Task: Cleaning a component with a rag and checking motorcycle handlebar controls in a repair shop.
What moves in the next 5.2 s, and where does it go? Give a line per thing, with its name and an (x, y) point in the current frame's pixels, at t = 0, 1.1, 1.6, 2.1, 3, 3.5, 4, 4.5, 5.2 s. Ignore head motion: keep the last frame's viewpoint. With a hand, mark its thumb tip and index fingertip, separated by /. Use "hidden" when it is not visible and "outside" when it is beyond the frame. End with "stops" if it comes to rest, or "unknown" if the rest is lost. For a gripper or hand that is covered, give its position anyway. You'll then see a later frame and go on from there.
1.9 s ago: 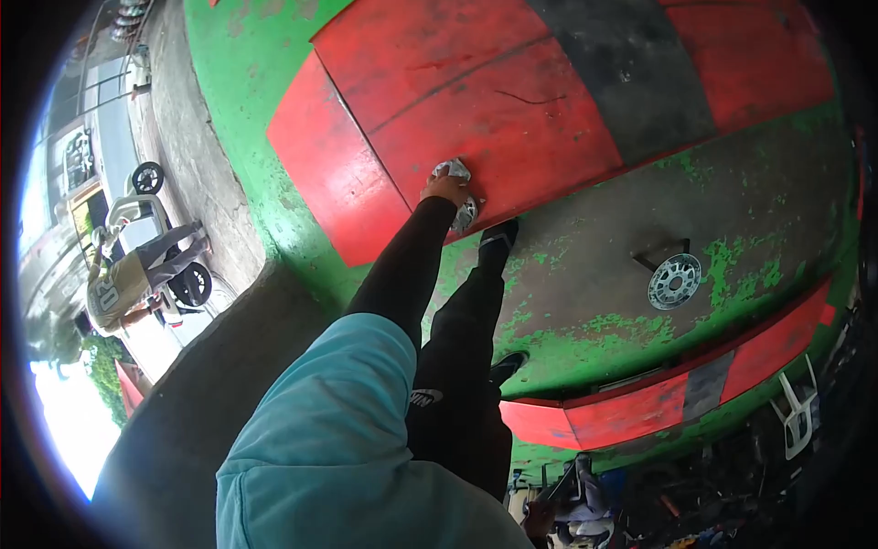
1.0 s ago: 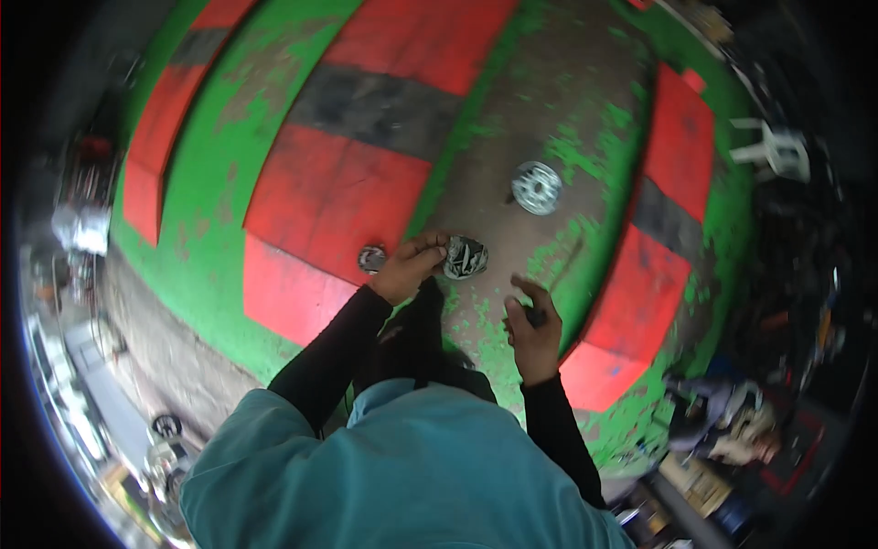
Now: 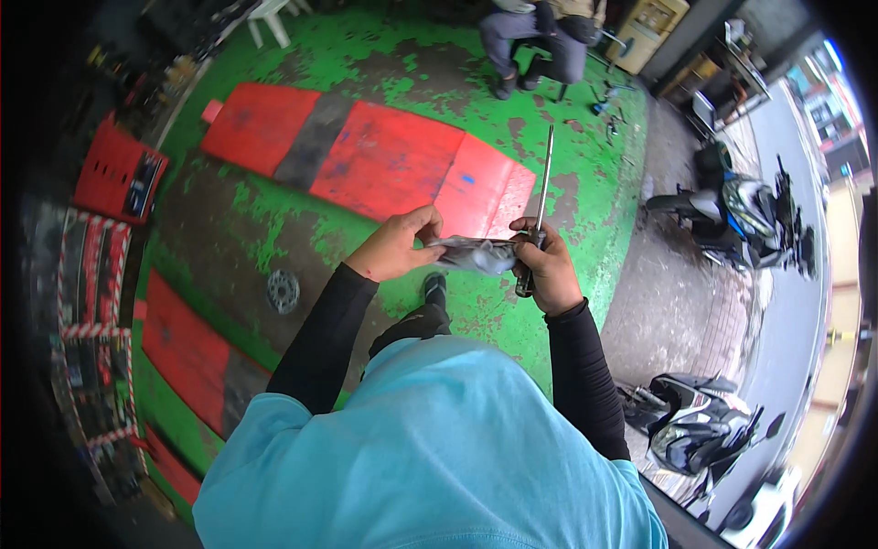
stained white rag: (477, 255) (677, 187) (690, 130) (752, 108) (759, 73) (769, 86) (780, 100) (776, 110) (777, 102)
long black-handled screwdriver: (539, 222) (712, 210) (704, 173) (735, 143) (748, 94) (752, 94) (764, 115) (771, 113) (749, 109)
left hand: (442, 248)/(434, 238) (668, 163)/(672, 157) (693, 131)/(700, 133) (746, 121)/(758, 125) (765, 73)/(764, 72) (770, 84)/(773, 89) (776, 98)/(786, 100) (775, 106)/(783, 112) (777, 100)/(785, 112)
right hand: (519, 247)/(516, 231) (699, 217)/(697, 212) (709, 188)/(705, 179) (733, 142)/(732, 139) (747, 95)/(746, 91) (756, 91)/(749, 95) (765, 111)/(757, 116) (772, 109)/(770, 111) (758, 113)/(754, 119)

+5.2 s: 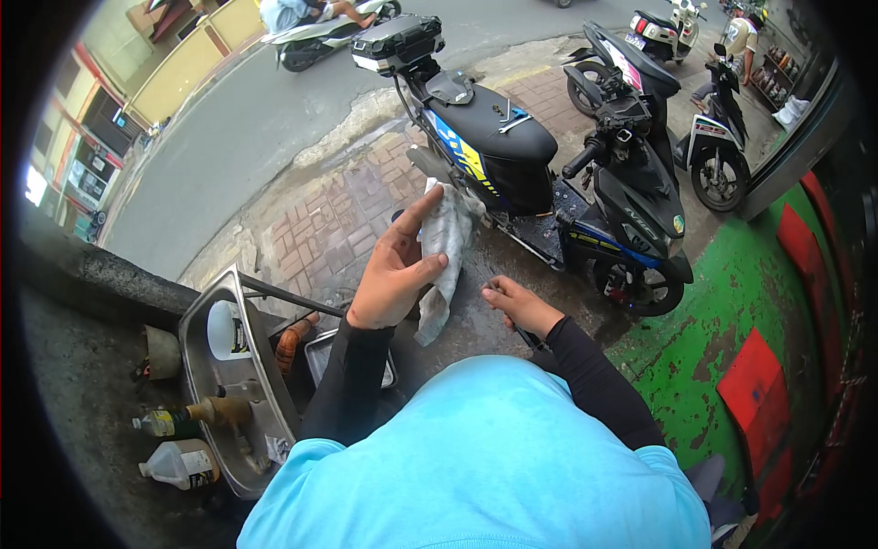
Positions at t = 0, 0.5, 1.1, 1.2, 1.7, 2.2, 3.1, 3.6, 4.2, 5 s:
stained white rag: (442, 254) (459, 254) (414, 260) (414, 257) (455, 262) (538, 241) (625, 209) (611, 207) (607, 173) (627, 170)
long black-handled screwdriver: (519, 325) (519, 282) (513, 274) hidden hidden hidden (602, 276) (579, 246) (590, 207) (606, 211)
left hand: (447, 259)/(439, 193) (436, 251)/(421, 194) (418, 276)/(398, 199) (417, 276)/(401, 196) (446, 283)/(436, 210) (545, 230)/(540, 206) (618, 227)/(617, 207) (611, 197)/(612, 203) (590, 188)/(596, 196) (611, 175)/(605, 182)
right hand: (485, 294)/(485, 292) (492, 295)/(484, 294) (504, 277)/(502, 285) (492, 289)/(496, 293) (488, 293)/(476, 285) (548, 268)/(536, 270) (614, 255)/(604, 260) (590, 228)/(581, 230) (600, 189)/(591, 187) (622, 170)/(617, 183)

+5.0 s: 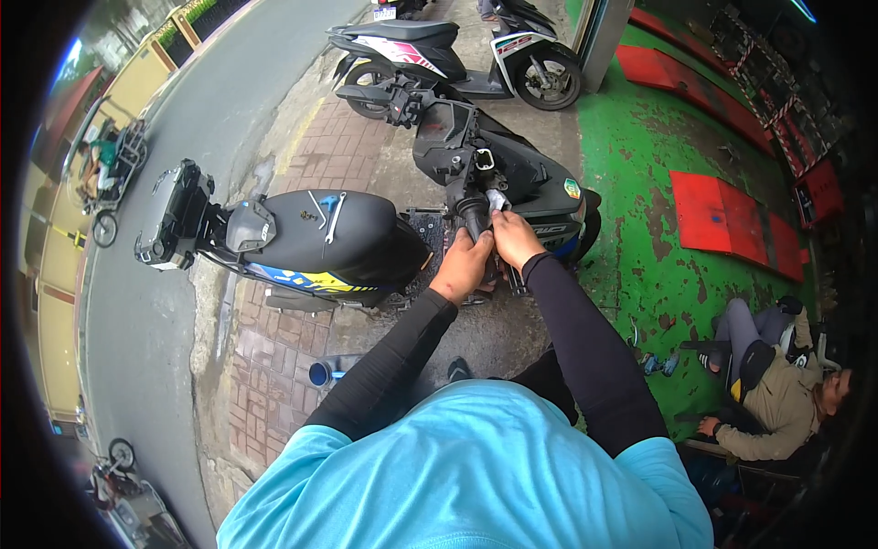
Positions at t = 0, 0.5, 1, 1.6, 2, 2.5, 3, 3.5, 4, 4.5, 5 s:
stained white rag: (497, 202) (496, 204) (496, 205) (497, 232) (493, 239) (492, 213) (493, 219) (490, 213) (485, 223) stops
long black-handled screwdriver: (509, 268) (511, 268) (510, 268) (503, 303) (512, 306) (508, 269) (517, 283) (506, 276) (488, 297) (489, 286) (501, 274)
left hand: (490, 234)/(485, 240) (486, 233)/(482, 240) (489, 239)/(484, 243) (481, 243)/(470, 244) (480, 247)/(471, 246) (481, 244)/(477, 247) (476, 246)/(475, 247) (477, 246)/(479, 250) (466, 248)/(458, 248) (468, 249)/(464, 249) (474, 247)/(466, 246)
right hand: (494, 210)/(494, 222) (496, 208)/(489, 232) (495, 209)/(487, 232) (499, 252)/(495, 273) (501, 249)/(499, 275) (494, 209)/(488, 238) (491, 231)/(490, 250) (492, 214)/(488, 250) (486, 236)/(474, 259) (488, 226)/(476, 253) (491, 216)/(482, 244)

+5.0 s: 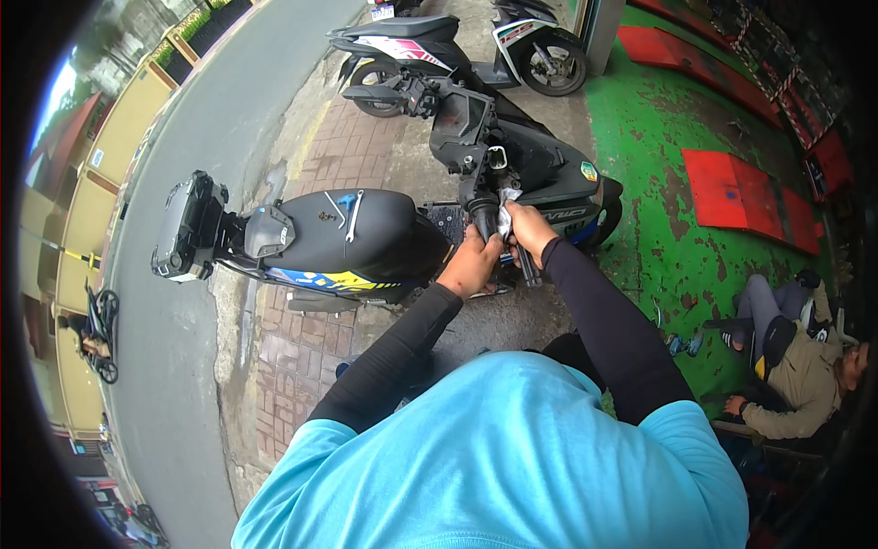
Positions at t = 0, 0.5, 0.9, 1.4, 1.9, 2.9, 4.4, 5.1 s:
stained white rag: (506, 209) (506, 207) (507, 209) (522, 237) (577, 293) (574, 278) (486, 334) (507, 294)
long black-handled screwdriver: (525, 261) (518, 269) (522, 266) (542, 299) (575, 347) (591, 366) hidden (502, 325)
left hand: (498, 235)/(489, 234) (495, 240)/(486, 243) (501, 235)/(487, 240) (507, 237)/(490, 239) (489, 232)/(485, 228) (562, 271)/(573, 270) (493, 314)/(498, 311) (510, 288)/(509, 285)
right hand: (511, 203)/(505, 232) (508, 205)/(500, 229) (511, 208)/(502, 234) (531, 235)/(520, 261) (611, 275)/(575, 276) (584, 312)/(574, 295) (492, 359)/(491, 371) (500, 317)/(512, 298)

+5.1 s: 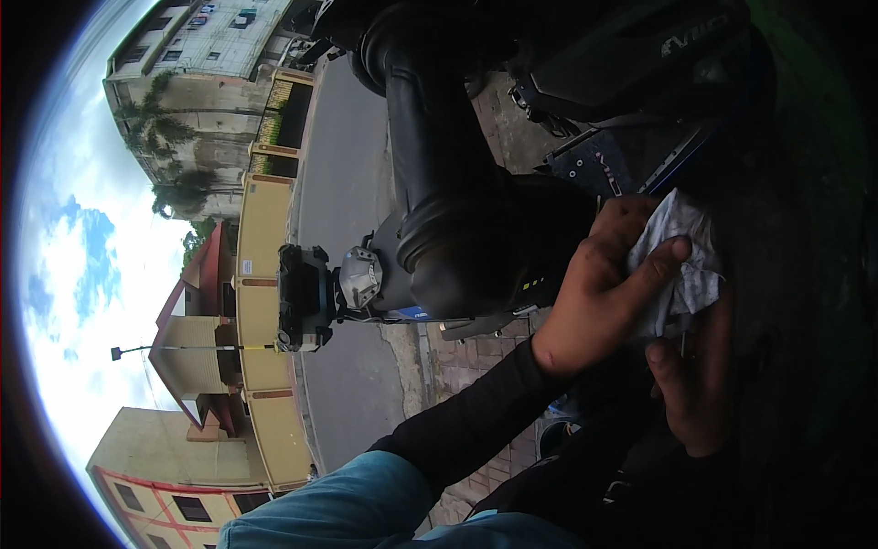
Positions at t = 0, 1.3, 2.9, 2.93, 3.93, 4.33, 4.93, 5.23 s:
stained white rag: (678, 264) (628, 119) outside outside (549, 21) outside (539, 1) (542, 17)
long black-handled screwdriver: (682, 346) (675, 315) (562, 60) (564, 62) (601, 79) (566, 31) (570, 48) (573, 56)
left hand: (678, 247)/(676, 237) (585, 131)/(636, 121) (575, 140)/(600, 119) (570, 134)/(593, 111) (570, 126)/(563, 99) (598, 105)/(586, 66) (592, 93)/(591, 69) (539, 73)/(551, 103)
right hand: (669, 339)/(694, 264) (654, 413)/(706, 316) (617, 107)/(575, 5) (614, 103)/(573, 2) (602, 98)/(607, 63) (583, 45)/(593, 10) (566, 34)/outside (574, 54)/(568, 15)

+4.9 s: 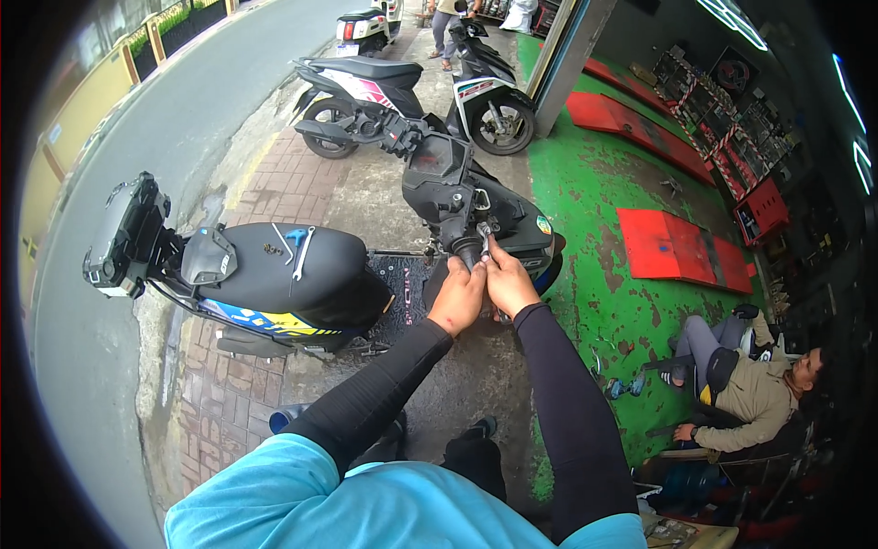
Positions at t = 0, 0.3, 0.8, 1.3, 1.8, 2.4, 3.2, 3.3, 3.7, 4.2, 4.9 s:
stained white rag: (486, 239) (481, 243) (479, 249) (486, 250) (487, 238) (486, 265) (526, 372) (511, 369) (447, 372) (425, 375) (441, 363)
long black-handled screwdriver: (485, 266) (483, 268) (481, 271) (500, 317) (498, 308) (508, 342) (513, 436) (501, 432) hidden hidden hidden
left hand: (477, 277)/(478, 266) (470, 264)/(456, 266) (470, 271)/(469, 276) (476, 270)/(467, 277) (472, 277)/(475, 271) (463, 277)/(466, 267) (443, 281)/(459, 296) (437, 298)/(457, 310) (448, 378)/(446, 370) (415, 359)/(411, 357) (431, 348)/(422, 334)
right hand: (486, 260)/(492, 237) (483, 265)/(487, 246) (484, 284)/(488, 269) (491, 266)/(486, 269) (482, 236)/(481, 250) (493, 276)/(491, 291) (539, 390)/(511, 405) (524, 389)/(496, 403) (446, 389)/(437, 401) (435, 398)/(428, 411) (459, 382)/(446, 397)

